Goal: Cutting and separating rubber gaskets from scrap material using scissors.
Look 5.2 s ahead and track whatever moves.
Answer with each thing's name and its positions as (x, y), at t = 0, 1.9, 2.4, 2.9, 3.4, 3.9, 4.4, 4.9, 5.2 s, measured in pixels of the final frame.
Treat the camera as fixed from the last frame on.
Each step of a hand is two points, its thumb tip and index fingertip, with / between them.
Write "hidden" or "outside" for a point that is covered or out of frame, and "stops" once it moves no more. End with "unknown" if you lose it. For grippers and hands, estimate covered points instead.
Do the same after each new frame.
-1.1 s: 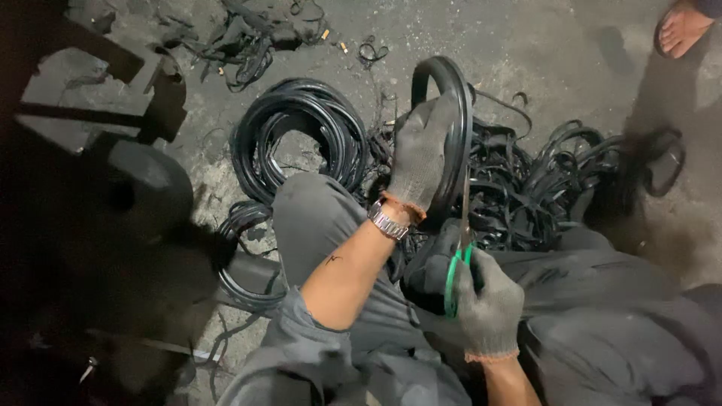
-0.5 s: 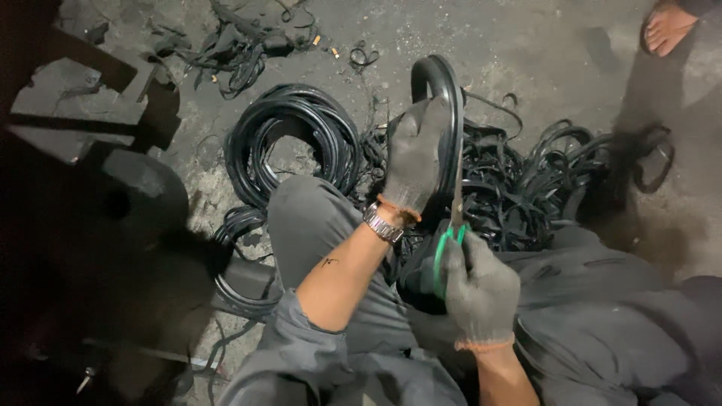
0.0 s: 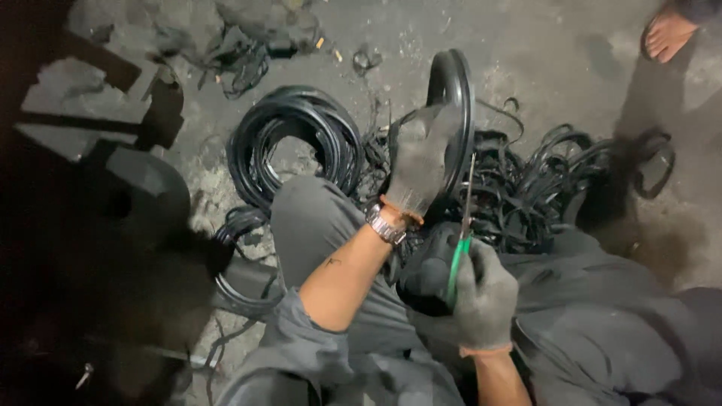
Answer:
black rubber gasket ring: (453, 133) (491, 50) (456, 138) (491, 109) (421, 110) (407, 144) (410, 153) (405, 153) (405, 148)
green-handled scissors: (465, 235) hidden (473, 208) (473, 208) (465, 194) (470, 169) (434, 243) (431, 244) (430, 237)
left hand: (450, 127)/(457, 112) (398, 70)/(394, 63) (312, 92)/(331, 120) (413, 88)/(421, 72) (416, 98)/(430, 89) (388, 89)/(425, 104) (388, 100)/(427, 106) (381, 105)/(414, 111) (381, 110)/(403, 106)
right hand: (463, 253)/(464, 243) (559, 92)/(535, 85) (618, 136)/(574, 123) (541, 116)/(523, 122) (465, 211)/(478, 211) (494, 177)/(504, 164) (436, 265)/(458, 245) (428, 265)/(454, 246) (425, 262)/(451, 242)

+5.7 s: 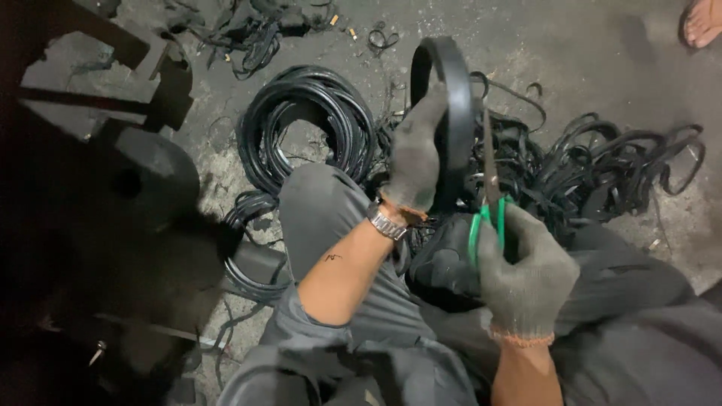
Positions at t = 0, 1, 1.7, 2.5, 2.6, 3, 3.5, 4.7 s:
black rubber gasket ring: (451, 122) (440, 115) (457, 118) (447, 126) (447, 124) (455, 117) (470, 122) (450, 132)
green-handled scissors: (491, 197) (457, 212) (487, 185) (467, 229) (467, 227) (478, 212) (526, 168) (472, 229)
left hand: (435, 101)/(456, 93) (423, 83)/(441, 78) (455, 102)/(475, 95) (430, 72)/(463, 83) (433, 73)/(463, 86) (449, 87)/(467, 81) (462, 116)/(487, 109) (435, 86)/(456, 93)
right hand: (489, 219)/(508, 200) (448, 241)/(474, 221) (485, 210)/(503, 192) (455, 254)/(481, 237) (455, 252)/(482, 235) (471, 237)/(493, 219) (520, 188)/(536, 181) (457, 257)/(489, 238)

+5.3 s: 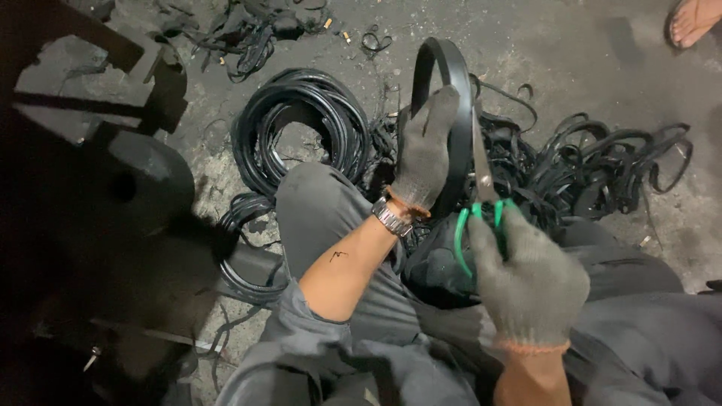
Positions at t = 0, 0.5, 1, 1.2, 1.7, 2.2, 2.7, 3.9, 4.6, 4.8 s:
black rubber gasket ring: (451, 124) (461, 148) (444, 126) (444, 117) (439, 120) (444, 121) (437, 118) (439, 123) (431, 119) (439, 114)
green-handled scissors: (484, 194) (510, 193) (469, 215) (468, 211) (468, 208) (478, 213) (468, 210) (493, 198) (462, 219) (467, 203)
left hand: (451, 102)/(466, 104) (455, 102)/(472, 113) (431, 84)/(462, 98) (427, 85)/(454, 99) (420, 90)/(446, 104) (427, 91)/(443, 88) (420, 87)/(436, 82) (424, 89)/(450, 105) (416, 85)/(442, 92) (425, 87)/(445, 92)
right hand: (476, 223)/(504, 203) (504, 217)/(518, 201) (458, 242)/(493, 221) (453, 233)/(490, 214) (453, 234)/(484, 216) (465, 239)/(492, 222) (456, 237)/(487, 222) (486, 219)/(501, 202) (449, 245)/(480, 226) (457, 231)/(479, 215)

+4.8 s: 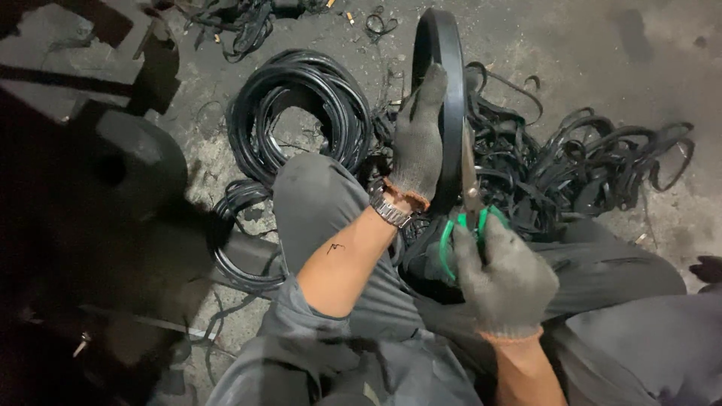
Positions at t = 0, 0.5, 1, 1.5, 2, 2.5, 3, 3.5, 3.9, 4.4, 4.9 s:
green-handled scissors: (470, 201) (466, 211) (467, 207) (471, 216) (463, 216) (462, 203) (465, 196) (474, 204) (464, 221) (465, 210) (472, 186)
left hand: (434, 76)/(454, 84) (424, 72)/(442, 73) (425, 70)/(454, 85) (428, 70)/(451, 78) (420, 71)/(436, 63) (419, 70)/(442, 77) (430, 78)/(451, 81) (433, 82)/(448, 71) (427, 71)/(443, 66) (432, 78)/(445, 67) (437, 98)/(448, 83)
right hand: (458, 229)/(482, 214) (452, 238)/(488, 215) (456, 232)/(483, 216) (460, 238)/(483, 223) (450, 239)/(480, 223) (447, 228)/(475, 213) (449, 221)/(476, 209) (464, 228)/(480, 219) (449, 245)/(475, 231) (450, 232)/(477, 222) (457, 210)/(472, 207)

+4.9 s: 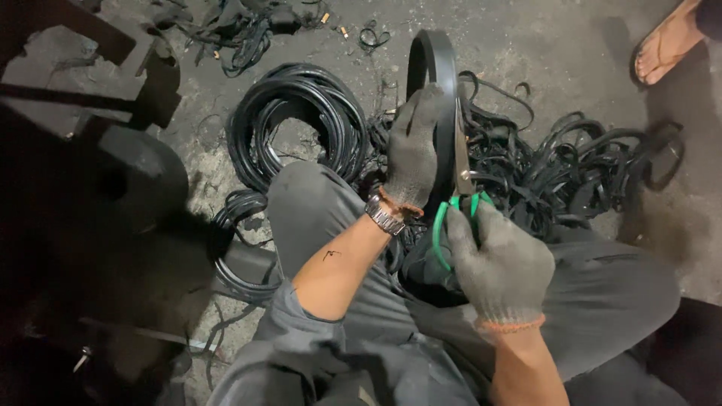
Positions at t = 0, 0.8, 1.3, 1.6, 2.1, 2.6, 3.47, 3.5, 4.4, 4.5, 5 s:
black rubber gasket ring: (440, 118) (431, 124) (432, 122) (432, 120) (423, 116) (430, 126) (445, 127) (444, 132) (427, 112) (434, 114) (440, 115)
green-handled scissors: (464, 186) (456, 193) (455, 189) (458, 189) (453, 212) (456, 214) (471, 189) (471, 193) (451, 209) (454, 205) (464, 186)
left hand: (426, 103)/(437, 89) (414, 85)/(430, 85) (416, 90)/(435, 95) (416, 94)/(430, 88) (402, 78)/(428, 85) (412, 82)/(436, 85) (432, 104)/(449, 96) (430, 100)/(449, 101) (414, 79)/(442, 80) (418, 83)/(439, 86) (433, 101)/(443, 92)
right hand: (450, 210)/(465, 207) (442, 216)/(468, 207) (440, 215)/(463, 209) (443, 216)/(470, 204) (439, 235)/(460, 219) (442, 235)/(470, 226) (460, 209)/(475, 203) (460, 213)/(476, 207) (438, 229)/(463, 219) (439, 227)/(462, 217) (450, 208)/(471, 212)

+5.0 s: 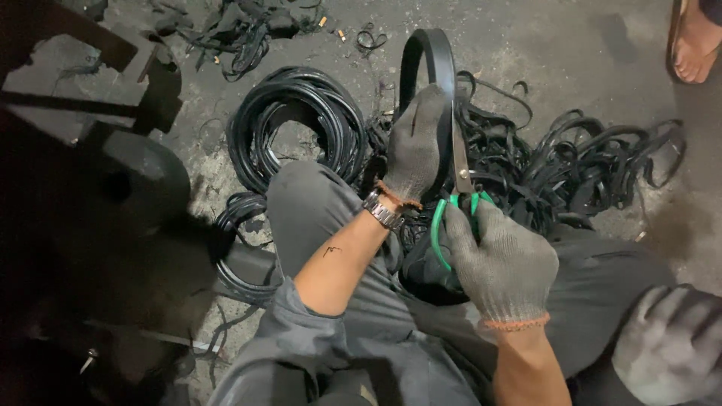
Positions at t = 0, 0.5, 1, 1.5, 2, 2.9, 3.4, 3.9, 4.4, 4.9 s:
black rubber gasket ring: (438, 115) (454, 131) (448, 134) (439, 128) (438, 127) (433, 125) (432, 119) stops
green-handled scissors: (463, 185) (518, 156) (472, 205) (457, 200) (462, 202) (458, 195) (462, 200) (462, 210) (463, 197) (469, 204)
left hand: (431, 101)/(441, 92) (446, 109)/(470, 111) (437, 95)/(458, 113) (426, 94)/(444, 100) (422, 94)/(442, 103) (419, 96)/(428, 83) (418, 97)/(427, 84) (412, 91)/(435, 98) (422, 98)/(438, 89) (414, 89)/(440, 97)
right hand: (449, 207)/(470, 211) (519, 167)/(523, 165) (464, 225)/(485, 210) (441, 222)/(472, 212) (450, 224)/(474, 214) (441, 219)/(470, 208) (448, 225)/(474, 212) (455, 232)/(476, 219) (449, 218)/(472, 211) (460, 224)/(476, 212)

